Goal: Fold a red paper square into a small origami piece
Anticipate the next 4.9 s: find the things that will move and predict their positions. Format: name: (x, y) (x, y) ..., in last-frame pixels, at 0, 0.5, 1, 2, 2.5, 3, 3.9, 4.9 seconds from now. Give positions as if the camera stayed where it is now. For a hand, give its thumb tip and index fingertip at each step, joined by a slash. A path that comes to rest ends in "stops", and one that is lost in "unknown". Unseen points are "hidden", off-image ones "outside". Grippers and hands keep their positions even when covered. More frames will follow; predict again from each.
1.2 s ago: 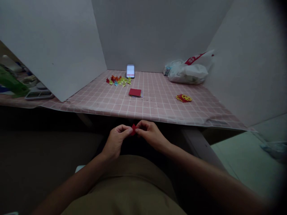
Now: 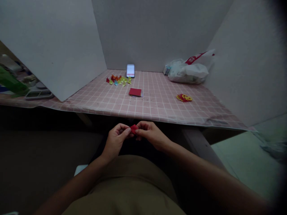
small folded red paper: (134, 129) (135, 130) (134, 130) (134, 132) (133, 132) (134, 131) (133, 131) (133, 135)
left hand: (132, 129)/(130, 129) (132, 133)/(132, 132) (131, 133)/(132, 134) (133, 134)/(132, 135) (132, 134)/(131, 136) (132, 135)/(132, 135) (133, 134)/(131, 136) (132, 136)/(129, 130)
right hand: (133, 132)/(136, 132) (134, 132)/(136, 133) (134, 132)/(135, 136) (134, 133)/(135, 138) (134, 133)/(135, 138) (134, 132)/(136, 137) (132, 135)/(135, 138) (133, 131)/(135, 135)

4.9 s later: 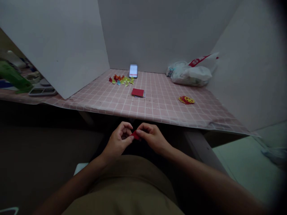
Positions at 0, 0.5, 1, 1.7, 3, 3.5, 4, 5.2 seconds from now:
left hand: (134, 136)/(132, 130) (135, 133)/(134, 133) (131, 133)/(132, 134) (129, 136)/(129, 133) (132, 133)/(131, 129) (132, 133)/(131, 132) (134, 132)/(135, 135) (135, 133)/(134, 138)

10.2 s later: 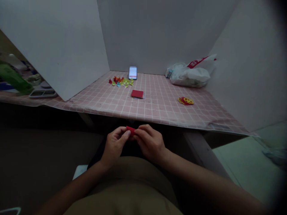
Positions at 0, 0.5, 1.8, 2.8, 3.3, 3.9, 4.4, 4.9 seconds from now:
small folded red paper: (131, 130) (132, 133) (137, 110) (132, 101) (135, 100) (135, 101) (137, 100) (135, 98)
left hand: (132, 131)/(133, 133) (133, 132)/(133, 134) (139, 110)/(138, 113) (134, 97)/(132, 101) (136, 98)/(135, 102) (137, 102)/(135, 104) (136, 101)/(134, 104) (135, 99)/(133, 102)
right hand: (136, 135)/(132, 135) (133, 136)/(136, 139) (136, 107)/(139, 111) (132, 102)/(132, 105) (135, 99)/(136, 103) (135, 98)/(136, 101) (139, 95)/(139, 101) (136, 97)/(135, 101)

